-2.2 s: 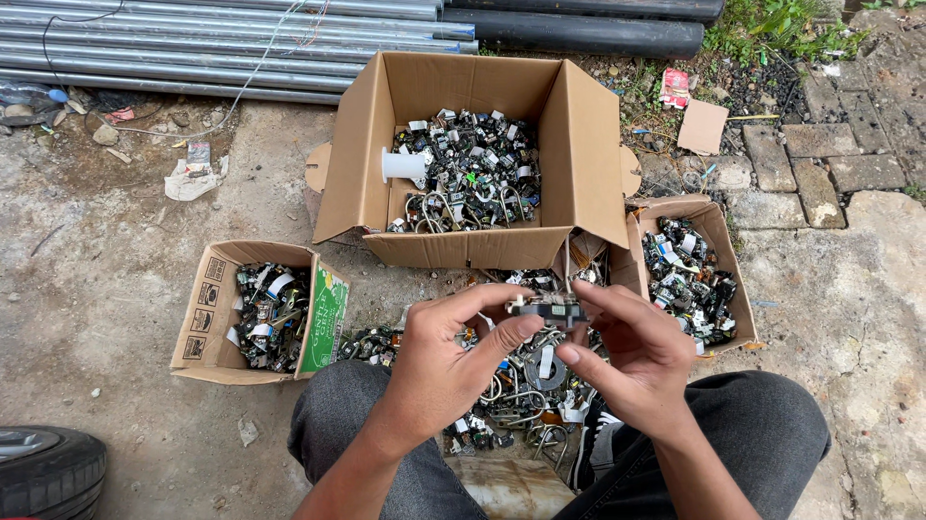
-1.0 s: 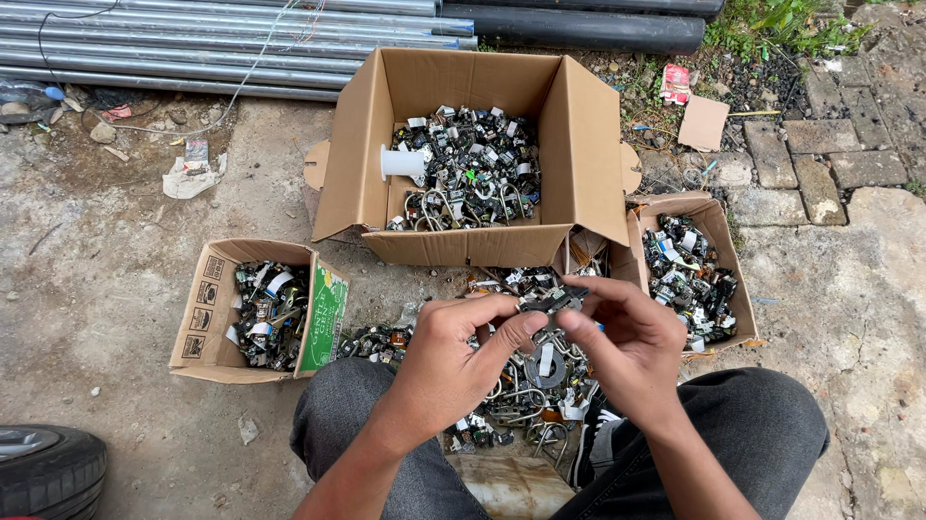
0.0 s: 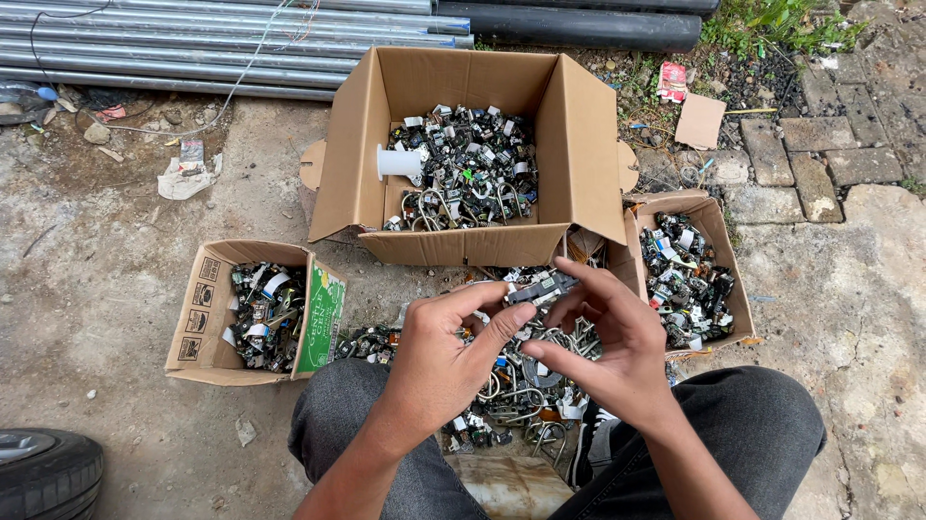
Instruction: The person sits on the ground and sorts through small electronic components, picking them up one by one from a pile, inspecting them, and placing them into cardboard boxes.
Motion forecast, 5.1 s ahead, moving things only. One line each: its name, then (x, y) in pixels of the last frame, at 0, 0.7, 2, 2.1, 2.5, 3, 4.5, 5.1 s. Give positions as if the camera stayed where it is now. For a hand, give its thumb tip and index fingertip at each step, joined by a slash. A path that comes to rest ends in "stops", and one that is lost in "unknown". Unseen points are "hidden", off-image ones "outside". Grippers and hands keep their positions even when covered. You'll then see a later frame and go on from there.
black and silver component with orange ribbon: (540, 292) (540, 308) (672, 275) (702, 278) (714, 287) (658, 311) hidden hidden
left hand: (528, 311)/(523, 304) (531, 323)/(534, 281) (668, 281)/(669, 261) (703, 284)/(703, 265) (714, 302)/(692, 275) (642, 310)/(639, 310) (582, 384)/(582, 374) (606, 375)/(609, 362)
right hand: (526, 349)/(560, 259) (548, 342)/(580, 315) (675, 294)/(681, 258) (708, 292)/(712, 261) (711, 297)/(719, 282) (648, 321)/(654, 307) (578, 345)/(576, 337) (617, 358)/(613, 381)

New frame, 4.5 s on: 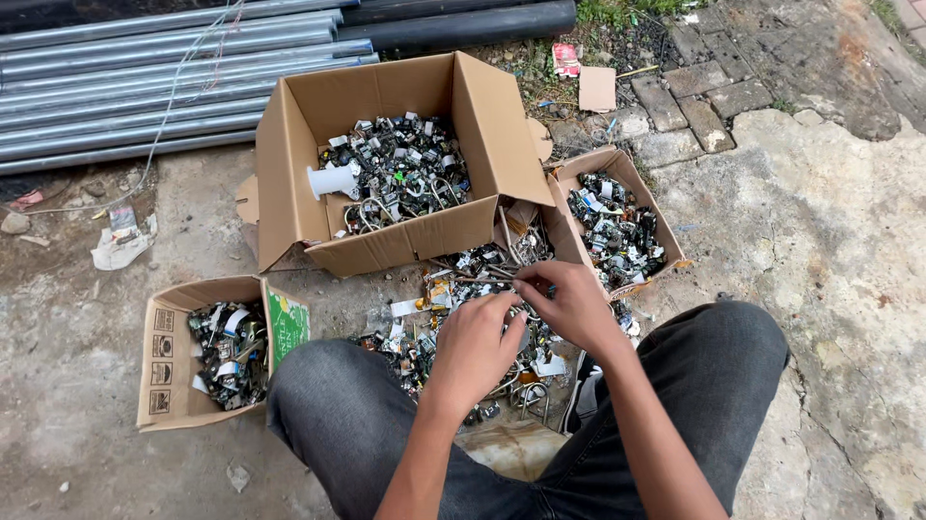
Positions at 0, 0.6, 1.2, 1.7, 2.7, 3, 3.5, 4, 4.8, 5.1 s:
small metal component with white plate: hidden hidden hidden (630, 325) (630, 325) (630, 325) (630, 325) (634, 321) (484, 283) (466, 258)
left hand: (522, 311)/(522, 305) (550, 309)/(552, 298) (587, 321)/(586, 322) (563, 330)/(563, 331) (518, 308)/(513, 304) (509, 301)/(508, 300) (526, 320)/(521, 317) (522, 319)/(521, 316) (486, 299)/(479, 283) (471, 279)/(462, 258)
right hand: (516, 285)/(514, 279) (572, 307)/(575, 329) (608, 313)/(635, 303) (584, 325)/(598, 333) (513, 322)/(513, 334) (488, 307)/(491, 298) (604, 344)/(616, 339) (625, 341)/(631, 337) (489, 285)/(486, 283) (473, 263)/(469, 252)

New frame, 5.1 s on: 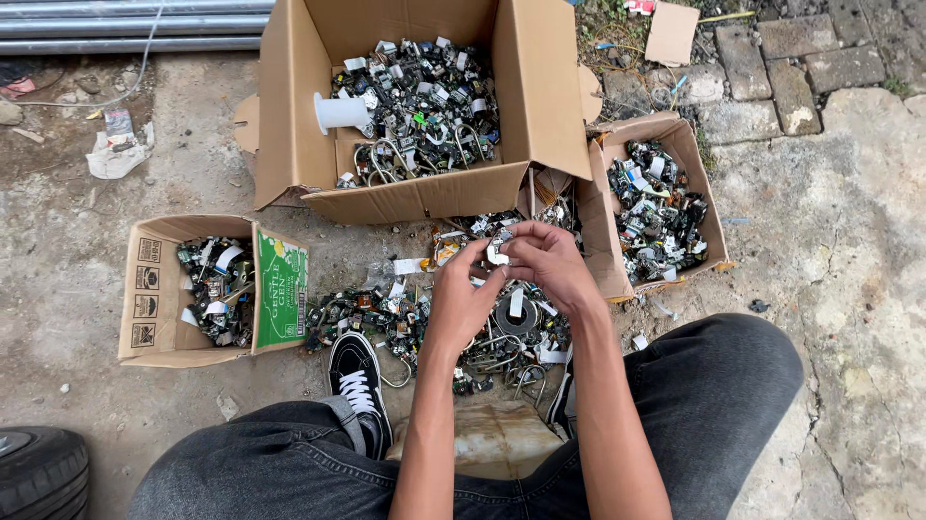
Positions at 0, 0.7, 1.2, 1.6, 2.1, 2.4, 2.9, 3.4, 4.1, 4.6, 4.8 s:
small metal component with white plate: (499, 248) (490, 341) (435, 359) (393, 317) (456, 291) (532, 303) (488, 330) (509, 319) (454, 324) (458, 281) (466, 273)
left hand: (501, 271)/(493, 242) (494, 349)/(505, 300) (440, 368)/(429, 293) (416, 314)/(418, 261) (449, 331)/(444, 263) (489, 347)/(493, 287) (471, 362)/(478, 299) (499, 349)/(510, 283) (455, 353)/(461, 288) (451, 301)/(461, 276) (454, 268)/(453, 308)
right hand: (504, 248)/(502, 234) (501, 321)/(511, 303) (490, 348)/(485, 302) (445, 306)/(437, 271) (503, 306)/(505, 275) (567, 323)/(570, 291) (535, 333)/(537, 306) (555, 329)/(559, 309) (515, 325)/(514, 303) (507, 289)/(512, 271) (507, 292)/(519, 270)

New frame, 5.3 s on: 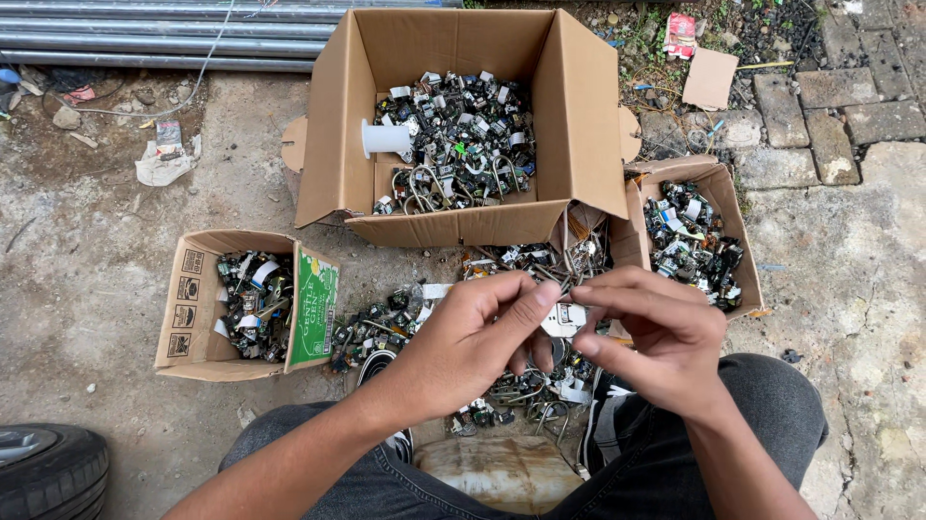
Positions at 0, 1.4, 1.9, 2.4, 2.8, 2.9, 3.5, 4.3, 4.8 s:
small metal component with white plate: (564, 319) (566, 277) (685, 261) (723, 255) (661, 309) (655, 309) hidden hidden hidden
left hand: (555, 293)/(559, 335) (557, 283)/(567, 277) (664, 269)/(668, 273) (687, 270)/(691, 263) (683, 273)/(687, 273) (681, 274)/(686, 273) (711, 277)/(713, 275) (467, 364)/(468, 360) (408, 295)/(409, 298)
right hand: (575, 343)/(578, 296) (570, 291)/(576, 252) (685, 272)/(689, 240) (720, 266)/(726, 247) (655, 319)/(660, 307) (653, 320)/(658, 309) (707, 287)/(705, 283) (492, 366)/(513, 361) (504, 351)/(524, 351)

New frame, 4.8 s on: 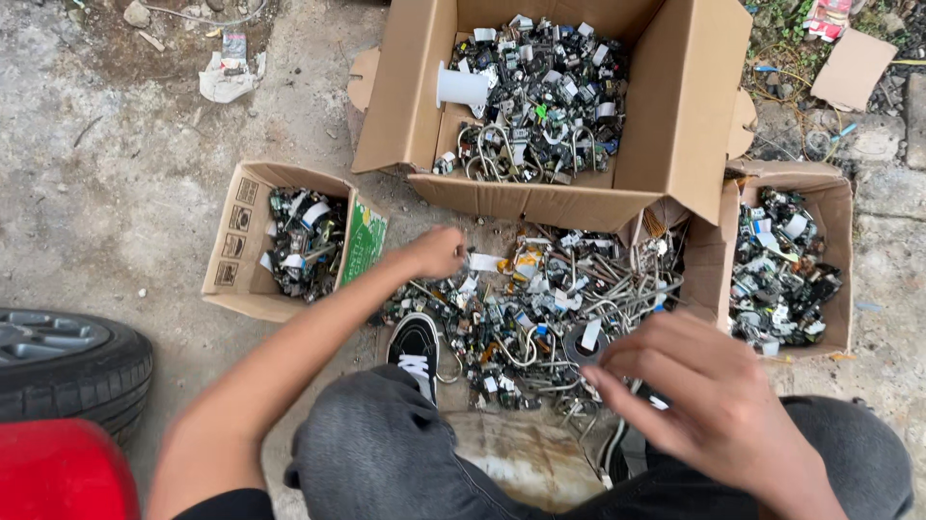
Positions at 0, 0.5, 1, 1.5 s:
left hand: (457, 266)/(458, 269) (440, 279)/(456, 275) (433, 277)/(445, 277) (530, 272)/(524, 261)
right hand: (584, 381)/(607, 385) (506, 321)/(532, 321) (513, 310)/(531, 311) (573, 325)/(579, 281)

